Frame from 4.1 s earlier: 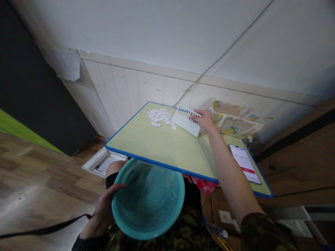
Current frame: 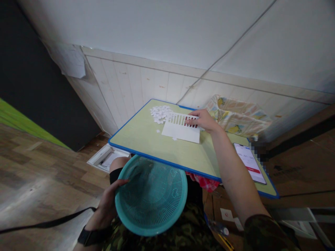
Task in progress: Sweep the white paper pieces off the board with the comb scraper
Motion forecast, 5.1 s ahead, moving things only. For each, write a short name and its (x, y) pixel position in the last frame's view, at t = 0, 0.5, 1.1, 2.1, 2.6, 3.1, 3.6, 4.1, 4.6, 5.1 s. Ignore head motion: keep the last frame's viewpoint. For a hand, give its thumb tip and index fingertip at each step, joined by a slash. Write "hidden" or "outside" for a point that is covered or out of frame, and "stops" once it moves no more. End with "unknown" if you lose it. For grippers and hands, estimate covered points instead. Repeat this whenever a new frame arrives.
white slotted comb scraper: (182, 127) (190, 127) (199, 124) (193, 126) stops
left hand: (130, 182)/(132, 183) (130, 181)/(133, 181) (131, 181)/(133, 180) (131, 182)/(136, 177) (131, 182)/(136, 177) (131, 182)/(134, 181) stops
right hand: (187, 123)/(186, 120) (194, 123)/(193, 119) (203, 120)/(202, 117) (198, 123)/(196, 118) stops

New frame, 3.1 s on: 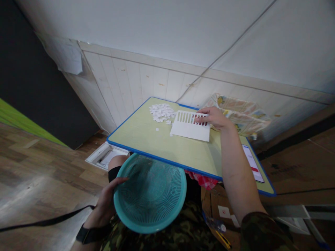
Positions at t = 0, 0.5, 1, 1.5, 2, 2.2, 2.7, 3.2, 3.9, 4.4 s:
white slotted comb scraper: (191, 125) (193, 124) (194, 123) (192, 124) (193, 125) (193, 125) (192, 125) (190, 128) (185, 132) (184, 132)
right hand: (196, 122)/(194, 117) (197, 120)/(195, 117) (198, 119)/(197, 115) (197, 120)/(196, 116) (197, 121)/(196, 117) (197, 121)/(195, 116) (196, 121)/(194, 117) (195, 124)/(193, 120) (190, 127)/(187, 124) (190, 127)/(187, 124)

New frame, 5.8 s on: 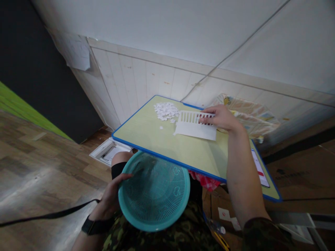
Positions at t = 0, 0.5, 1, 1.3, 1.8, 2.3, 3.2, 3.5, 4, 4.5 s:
white slotted comb scraper: (196, 125) (199, 123) (188, 131) (184, 135) (176, 136) (178, 147) (174, 160) (178, 156) (178, 143) (187, 148)
teal plastic colander basket: (154, 190) (153, 190) (151, 190) (151, 189) (151, 187) (150, 184) stops
right hand: (200, 122)/(198, 117) (202, 118)/(199, 114) (194, 131)/(191, 126) (192, 140)/(186, 135) (187, 143)/(180, 138) (190, 157)/(181, 150) (189, 167)/(181, 163) (191, 161)/(184, 158) (188, 149)/(182, 145) (198, 154)/(191, 150)

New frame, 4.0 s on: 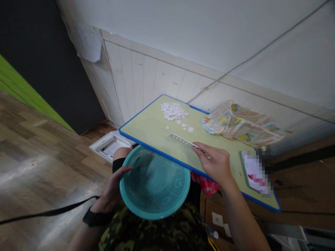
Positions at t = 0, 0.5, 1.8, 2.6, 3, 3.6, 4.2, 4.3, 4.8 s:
white slotted comb scraper: (187, 144) (196, 150) (201, 147) (190, 144) (197, 152) (200, 155) (203, 160) stops
teal plastic colander basket: (155, 181) (156, 182) (157, 185) (157, 185) (157, 185) (159, 187) (162, 188) stops
left hand: (134, 168)/(135, 171) (136, 169)/(137, 172) (138, 170)/(139, 171) (138, 171)/(140, 172) (138, 171)/(141, 172) (139, 172)/(142, 173) (143, 172)/(146, 172) stops
right hand: (197, 151)/(192, 146) (207, 157)/(201, 152) (213, 153)/(208, 150) (200, 149)/(195, 146) (210, 158)/(205, 154) (213, 163)/(208, 158) (217, 168)/(210, 163) (218, 169)/(211, 164) (215, 168)/(209, 164)

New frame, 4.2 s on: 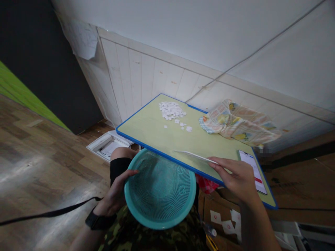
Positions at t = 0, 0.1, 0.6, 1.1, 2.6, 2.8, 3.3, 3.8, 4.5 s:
white slotted comb scraper: (202, 159) (202, 160) (200, 159) (191, 150) (190, 152) (189, 151) (189, 161) (178, 147) (186, 150)
teal plastic colander basket: (160, 188) (161, 188) (161, 186) (158, 183) (157, 180) stops
left hand: (141, 172)/(144, 172) (141, 172)/(145, 170) (141, 172)/(146, 170) (138, 171)/(142, 169) (135, 169)/(137, 172) stops
right hand: (215, 167)/(208, 163) (216, 168)/(209, 164) (213, 167)/(207, 163) (202, 157)/(195, 153) (202, 157)/(197, 154) (202, 158)/(196, 154) (203, 165)/(197, 161) (190, 152)/(183, 149) (198, 154)/(194, 151)

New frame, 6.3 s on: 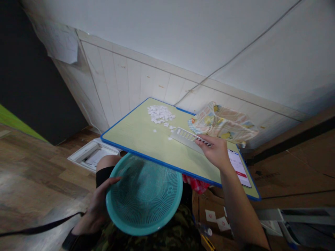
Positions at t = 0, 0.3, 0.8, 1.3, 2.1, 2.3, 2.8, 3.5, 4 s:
white slotted comb scraper: (189, 139) (193, 136) (179, 132) (182, 144) (179, 153) (178, 161) (177, 158) (179, 151) (179, 141)
right hand: (199, 141)/(196, 137) (200, 138)/(197, 134) (187, 135)/(183, 131) (190, 148)/(185, 145) (190, 160)/(185, 156) (190, 167)/(182, 163) (189, 163)/(182, 160) (185, 145)/(183, 141) (186, 138)/(186, 133)

